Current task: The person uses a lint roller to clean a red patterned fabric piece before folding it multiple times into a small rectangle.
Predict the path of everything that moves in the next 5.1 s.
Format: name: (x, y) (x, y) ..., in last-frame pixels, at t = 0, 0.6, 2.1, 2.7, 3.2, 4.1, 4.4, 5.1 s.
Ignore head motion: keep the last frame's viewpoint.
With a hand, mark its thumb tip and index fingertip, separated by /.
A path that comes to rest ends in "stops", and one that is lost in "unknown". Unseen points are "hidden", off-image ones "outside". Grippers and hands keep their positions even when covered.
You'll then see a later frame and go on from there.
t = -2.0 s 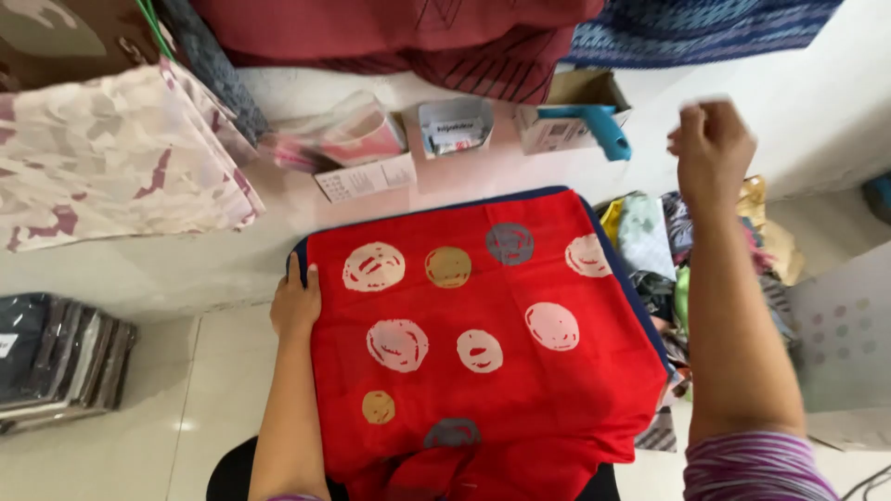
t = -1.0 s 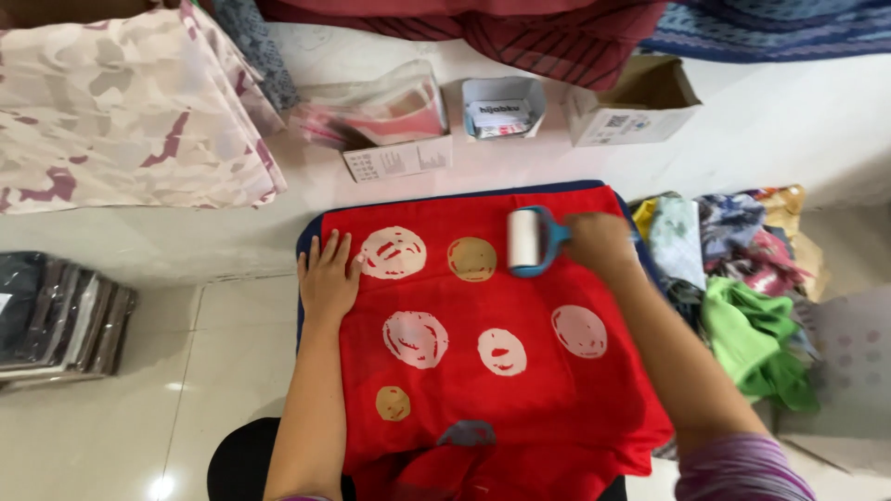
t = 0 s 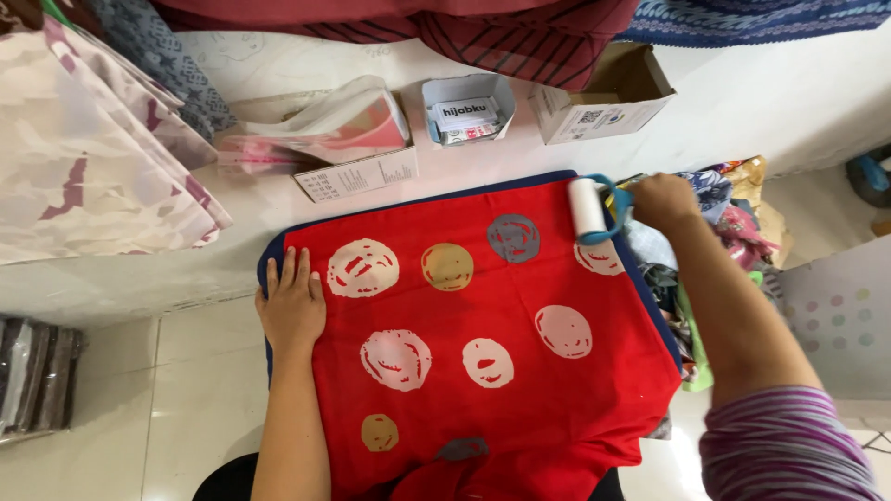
blue lint roller with white roll: (603, 207) (421, 223) (536, 246) (482, 289) (452, 302) (368, 369) (489, 331) (493, 371)
left hand: (312, 275)/(304, 253) (308, 275)/(302, 252) (296, 302)/(292, 274) (312, 332)/(306, 308) (302, 334)/(298, 308) (315, 367)/(309, 338) stops
right hand: (642, 205)/(642, 206) (453, 216)/(453, 208) (574, 248)/(573, 238) (527, 283)/(521, 274) (493, 294)/(490, 288) (411, 360)/(408, 352) (532, 317)/(530, 318) (534, 350)/(533, 358)

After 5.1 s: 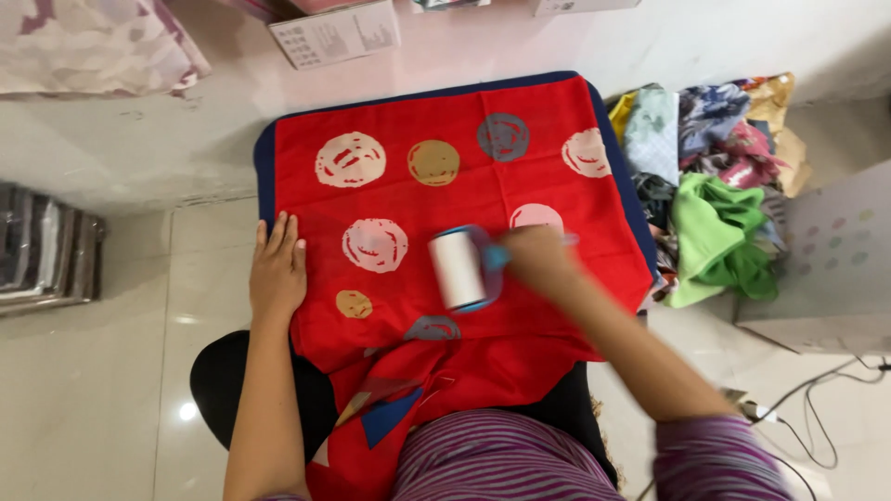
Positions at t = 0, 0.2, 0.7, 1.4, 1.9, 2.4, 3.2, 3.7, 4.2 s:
blue lint roller with white roll: (472, 266) (358, 301) (626, 241) outside outside stops
red patterned fabric: (457, 250) (457, 250) (457, 250) (457, 250) (457, 250) (458, 258) (463, 271) (463, 274) (464, 265)
left hand: (299, 240)/(294, 218) (299, 242)/(292, 219) (300, 241)/(293, 219) (301, 241)/(292, 216) (301, 243)/(294, 219) (317, 352)/(306, 382) (312, 366)/(300, 391) (309, 376)/(313, 361) (210, 281)/(236, 293)
right hand: (513, 249)/(511, 256) (396, 278)/(393, 282) (667, 252)/(666, 243) outside outside (650, 295)/(655, 315) (645, 307)/(636, 298) (660, 296)/(652, 291) (722, 180)/(729, 194)

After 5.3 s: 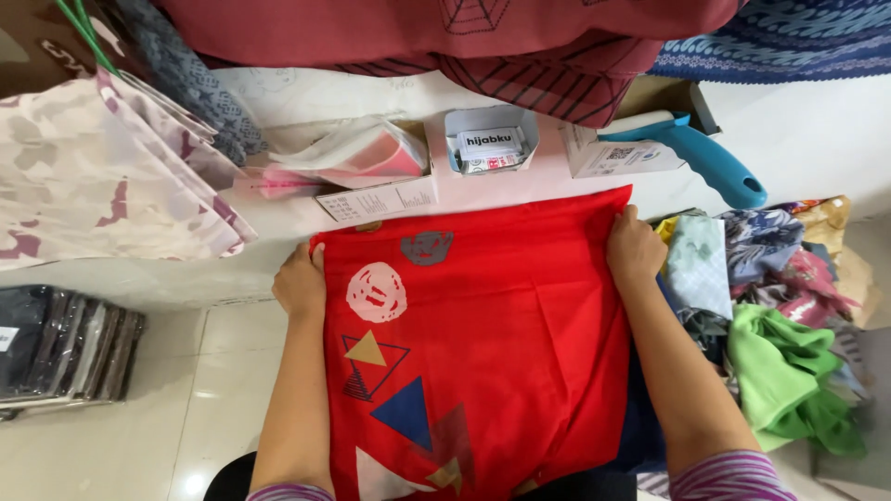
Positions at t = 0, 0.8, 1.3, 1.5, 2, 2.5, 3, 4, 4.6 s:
red patterned fabric: (476, 348) (463, 355) (479, 369) (481, 368) (481, 378) (491, 380) (475, 403) (460, 347) (463, 361)
left hand: (319, 244)/(311, 260) (328, 454)/(310, 448) (323, 454)/(324, 451) (320, 462)/(308, 444) (317, 482)/(299, 458) (298, 496)/(307, 496) (238, 448)/(249, 447) (270, 418)/(247, 401) outside
right hand: (619, 213)/(628, 224) (589, 401)/(600, 404) (651, 422)/(680, 410) (656, 429)/(672, 412) (676, 442)/(685, 420) (689, 431)/(705, 453) (700, 469)/(682, 458) (666, 455)/(681, 480) outside/(670, 449)

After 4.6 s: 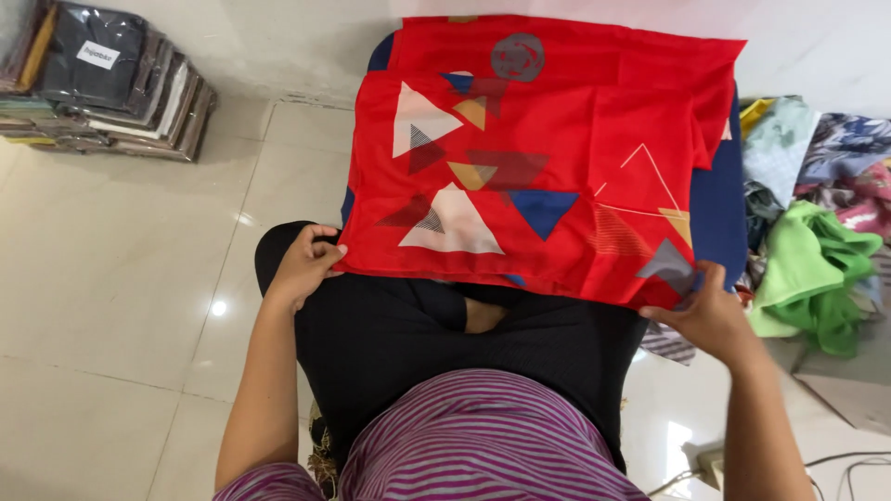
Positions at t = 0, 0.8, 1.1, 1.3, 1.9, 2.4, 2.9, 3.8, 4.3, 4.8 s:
red patterned fabric: (529, 164) (533, 166) (525, 167) (542, 155) (543, 240) (522, 223) (516, 216) (528, 216) stops
left hand: (345, 245)/(341, 237) (346, 251)/(343, 258) (319, 255)/(316, 257) (303, 219)/(294, 197) (292, 370)/(289, 366) (332, 342)/(336, 336) (371, 224)/(348, 242) (360, 225)/(356, 228) (346, 226)/(343, 240) (345, 235)/(348, 235)
right hand: (645, 313)/(697, 276) (670, 306)/(704, 270) (692, 310)/(705, 264) (806, 293)/(795, 246) (868, 401)/(870, 424) (700, 367)/(686, 374) (689, 251)/(697, 260) (714, 271)/(741, 268) (720, 273)/(751, 276) (702, 279)/(738, 272)

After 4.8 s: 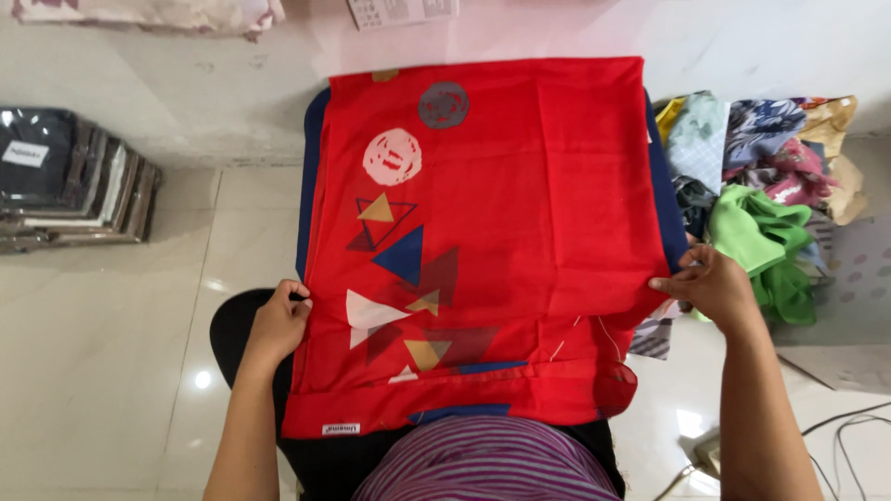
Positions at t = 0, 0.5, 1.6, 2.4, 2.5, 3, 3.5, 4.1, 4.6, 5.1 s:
blue lint roller with white roll: hidden outside outside outside outside outside (481, 142) (583, 129) (589, 184) (539, 104)
red patterned fabric: (480, 248) (486, 249) (482, 224) stops
left hand: (302, 298)/(306, 297) (332, 154)/(319, 158) (328, 136)/(317, 134) (349, 131)/(327, 115) (346, 125)/(324, 109) (336, 130)/(310, 111) (353, 139)/(348, 120) stops
right hand: (654, 280)/(685, 267) (642, 141)/(653, 150) (619, 124)/(656, 123) (748, 56)/(741, 55) outside outside (499, 117)/(529, 134) (612, 109)/(626, 115) (608, 198)/(610, 169) (542, 126)/(547, 104)

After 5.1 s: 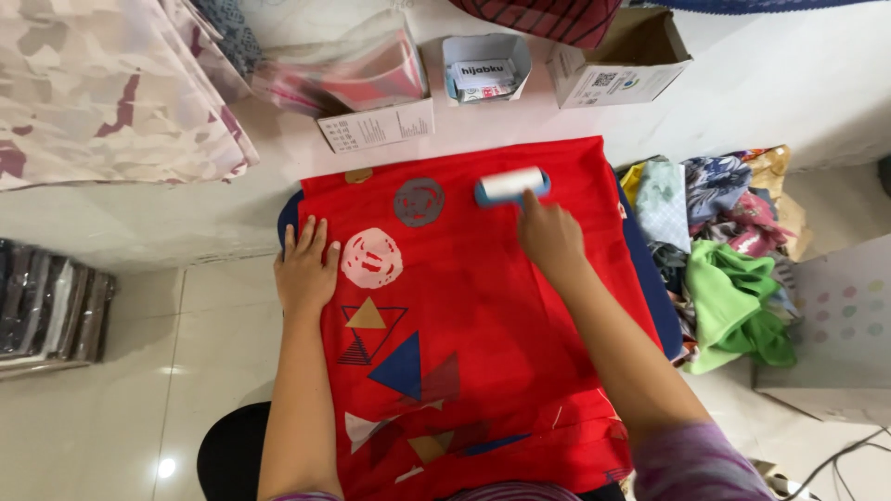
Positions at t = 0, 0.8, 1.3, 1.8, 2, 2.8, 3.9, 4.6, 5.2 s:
blue lint roller with white roll: (518, 191) (570, 157) (636, 363) (583, 156) (597, 162) (361, 331) (372, 247) (605, 291) (506, 324)
left hand: (335, 244)/(323, 221) (337, 246)/(323, 223) (336, 246)/(322, 221) (336, 247)/(322, 224) (336, 247)/(322, 224) (312, 303)/(312, 274) (306, 303)/(306, 276) (314, 311)/(303, 284) (336, 335)/(331, 305)
right hand: (527, 218)/(528, 196) (574, 180)/(581, 163) (648, 391)/(652, 358) (590, 172)/(597, 161) (611, 181)/(614, 162) (386, 319)/(364, 317) (405, 258)/(375, 245) (648, 296)/(620, 278) (553, 336)/(517, 320)

